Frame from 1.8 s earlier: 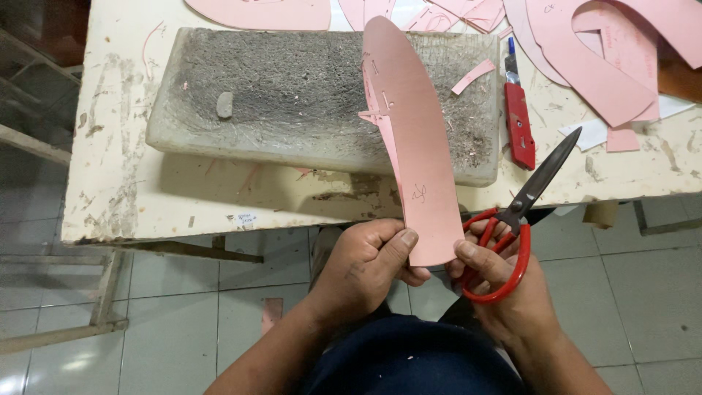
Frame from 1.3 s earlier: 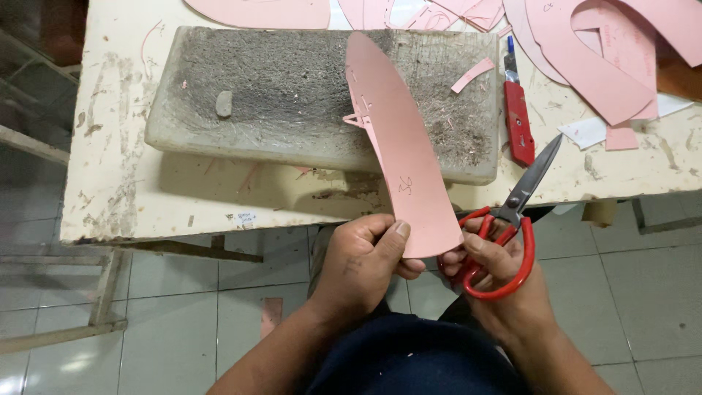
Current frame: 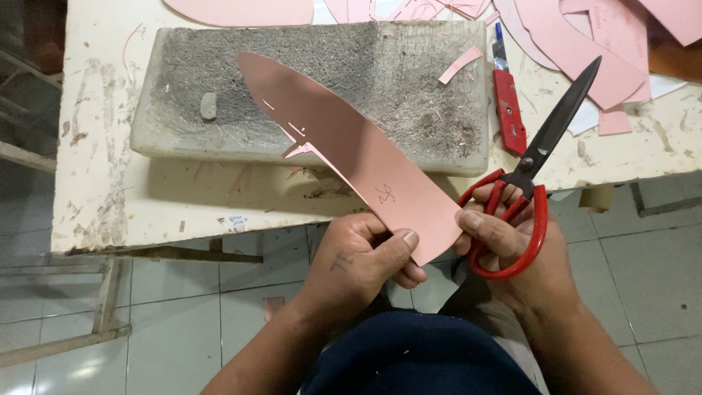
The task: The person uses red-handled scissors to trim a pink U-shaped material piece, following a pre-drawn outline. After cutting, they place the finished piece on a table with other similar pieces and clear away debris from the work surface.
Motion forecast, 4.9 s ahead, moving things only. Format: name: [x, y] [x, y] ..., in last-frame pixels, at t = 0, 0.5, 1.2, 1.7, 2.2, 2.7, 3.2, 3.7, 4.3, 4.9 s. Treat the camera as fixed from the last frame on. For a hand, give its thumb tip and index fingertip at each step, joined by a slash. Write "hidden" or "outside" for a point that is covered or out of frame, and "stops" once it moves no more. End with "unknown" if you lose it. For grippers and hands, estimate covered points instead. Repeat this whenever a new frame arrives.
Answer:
pink U-shaped piece with slots and crossbar: [346, 145] [349, 143] [326, 173] [321, 187] [338, 154] [333, 161] [349, 157] [344, 166] [329, 168] [341, 171]
red-handled scissors: [523, 177] [521, 179] [492, 210] [542, 216] [526, 231] [504, 236] [490, 223] [485, 228] [475, 231] [471, 229]
left hand: [412, 237]/[425, 244] [411, 238]/[425, 245] [402, 232]/[421, 241] [414, 254]/[429, 254] [409, 253]/[422, 241] [404, 230]/[416, 220] [388, 197]/[399, 171] [371, 188]/[387, 169] [350, 180]/[369, 161] [355, 181]/[377, 164]
right hand: [470, 217]/[476, 192] [469, 219]/[476, 196] [433, 255]/[447, 219] [465, 240]/[481, 225] [455, 254]/[480, 234] [442, 262]/[466, 243] [442, 260]/[453, 238] [434, 261]/[450, 242] [429, 262]/[445, 243] [429, 263]/[444, 239]

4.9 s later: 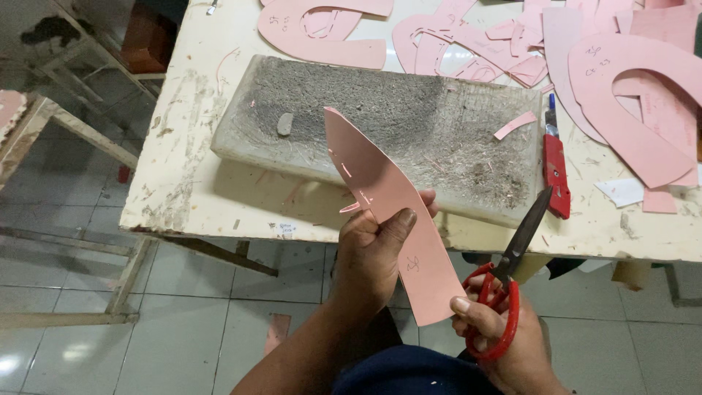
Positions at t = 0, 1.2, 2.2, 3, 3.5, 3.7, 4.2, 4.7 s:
pink U-shaped piece with slots and crossbar: [389, 200] [378, 199] [410, 172] [428, 176] [435, 195] [430, 175] [443, 171] [438, 166]
red-handled scissors: [501, 275] [499, 275] [540, 281] [525, 273] [516, 270] [527, 279] [554, 264] [560, 252]
left hand: [408, 210]/[428, 198] [391, 203]/[411, 199] [445, 256]/[450, 244] [444, 256]/[437, 216] [433, 249]/[420, 209] [385, 228]/[400, 205] [369, 229]/[396, 220] [360, 225]/[371, 212]
right hand: [457, 300]/[472, 281] [455, 305]/[467, 284] [485, 300]/[491, 284] [474, 295]/[485, 280] [467, 292]/[484, 275] [478, 289]/[499, 273] [513, 285]/[504, 277] [522, 270]/[536, 262]

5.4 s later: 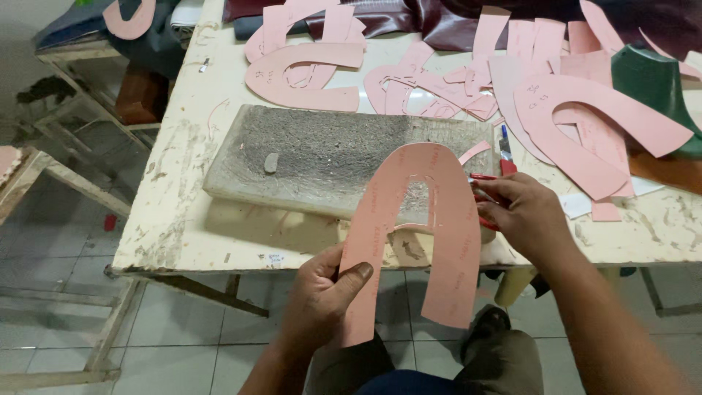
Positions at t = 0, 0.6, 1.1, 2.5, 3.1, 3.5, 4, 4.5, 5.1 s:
pink U-shaped piece with slots and crossbar: [448, 219] [568, 240] [471, 229] [466, 233] [452, 213] [441, 215] [359, 226] [393, 225] [431, 245]
red-handled scissors: [483, 192] [462, 169] stops
left hand: [365, 269]/[375, 252] [369, 265]/[367, 236] [423, 294]/[426, 271] [431, 299]/[434, 287] [456, 319]/[460, 295] [435, 302]/[443, 291] [435, 302]/[408, 245] [412, 287]/[427, 286] [409, 286]/[429, 290]
right hand: [482, 206]/[483, 185] [632, 288]/[572, 253] [513, 277]/[494, 274] [476, 306]/[473, 295] [466, 314]/[489, 286] [485, 301]/[511, 307] [449, 306]/[459, 288] [479, 289]/[473, 270] [465, 298]/[448, 293]

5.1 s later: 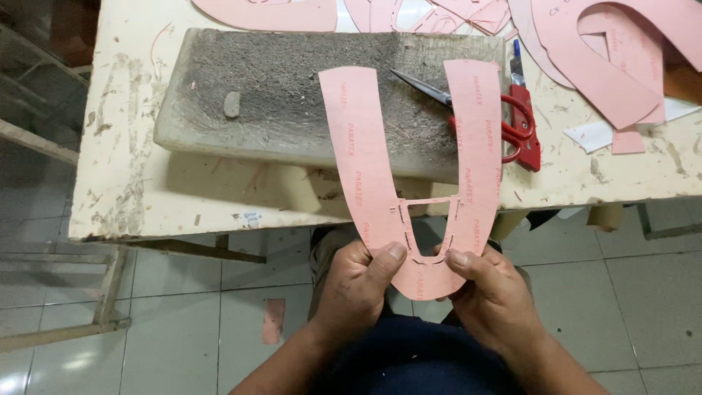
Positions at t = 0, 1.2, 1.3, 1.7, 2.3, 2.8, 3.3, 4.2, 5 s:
pink U-shaped piece with slots and crossbar: [422, 199] [423, 215] [424, 215] [425, 215] [483, 196] [394, 186] [421, 210] [407, 250] [416, 193]
left hand: [397, 249]/[421, 251] [382, 228]/[385, 214] [383, 227]/[386, 215] [379, 226]/[383, 218] [434, 303]/[401, 202] [377, 224]/[400, 213] [392, 239]/[408, 233] [367, 216]/[375, 221] [385, 216]/[357, 172]
right hand: [460, 254]/[441, 248] [465, 232]/[451, 223] [463, 238]/[452, 227] [462, 237]/[451, 230] [465, 254]/[459, 232] [480, 226]/[471, 208] [464, 236]/[458, 228] [530, 208]/[527, 192] [447, 243]/[439, 232]

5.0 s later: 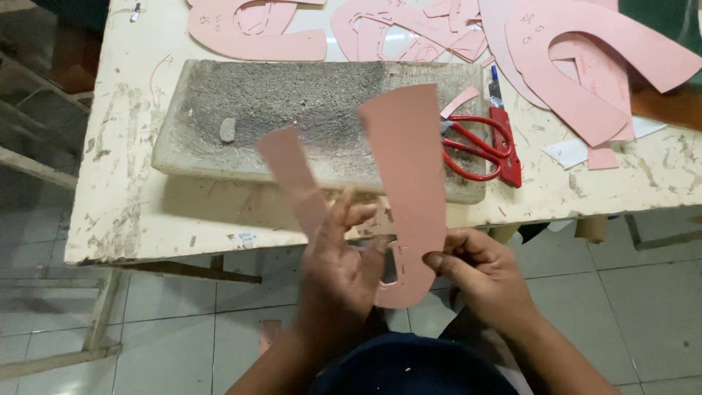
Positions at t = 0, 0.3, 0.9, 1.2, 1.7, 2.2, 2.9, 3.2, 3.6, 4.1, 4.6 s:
pink U-shaped piece with slots and crossbar: [404, 214] [360, 231] [344, 216] [359, 214] [368, 224] [373, 226] [372, 233] [375, 235] [376, 239] [393, 267] [392, 248]
red-handled scissors: [450, 128] [440, 129] [453, 181] [436, 268] [436, 275] [440, 283] [437, 284] [438, 287] [442, 289] [453, 280] [494, 274]
left hand: [373, 238]/[346, 196] [382, 238]/[373, 215] [358, 219]/[359, 187] [373, 223]/[383, 202] [381, 232]/[391, 207] [383, 236]/[396, 212] [384, 241]/[392, 220] [384, 246]/[391, 231] [387, 250]/[397, 237] [393, 252]/[402, 237] [383, 234]/[395, 233]
right hand: [437, 261]/[428, 251] [455, 171]/[463, 141] [459, 234]/[455, 206] [441, 310]/[430, 269] [446, 313]/[431, 276] [456, 310]/[434, 291] [472, 318]/[436, 318] [453, 322]/[430, 299] [465, 322]/[432, 308] [475, 314]/[442, 307] [468, 320]/[458, 274]

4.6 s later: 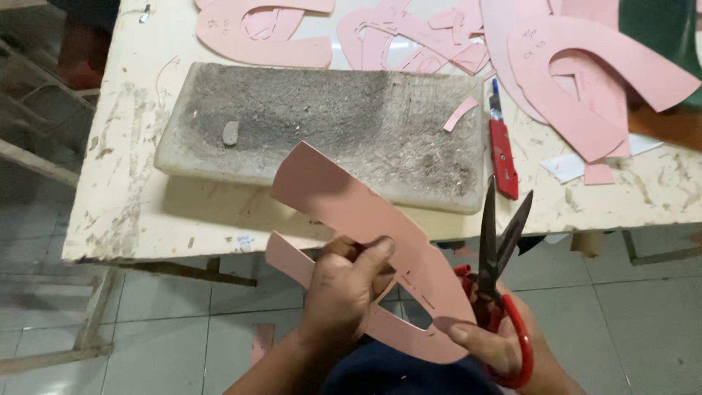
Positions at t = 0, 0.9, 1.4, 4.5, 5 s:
pink U-shaped piece with slots and crossbar: [389, 255] [439, 65] [419, 85] [413, 71] [413, 71]
red-handled scissors: [489, 283] [633, 160] [607, 109] hidden [657, 80]
pink U-shaped template marked 36: [534, 49] [534, 49] [534, 49] [135, 39] outside
pink U-shaped template marked 35: [220, 27] [220, 27] [220, 27] [138, 60] outside
left hand: [381, 240]/[393, 239] [459, 73]/[421, 34] [452, 148]/[418, 110] [114, 77]/[71, 91] [439, 18]/[442, 18]
right hand: [462, 329]/[454, 283] [618, 193]/[629, 174] [608, 142]/[635, 111] unknown

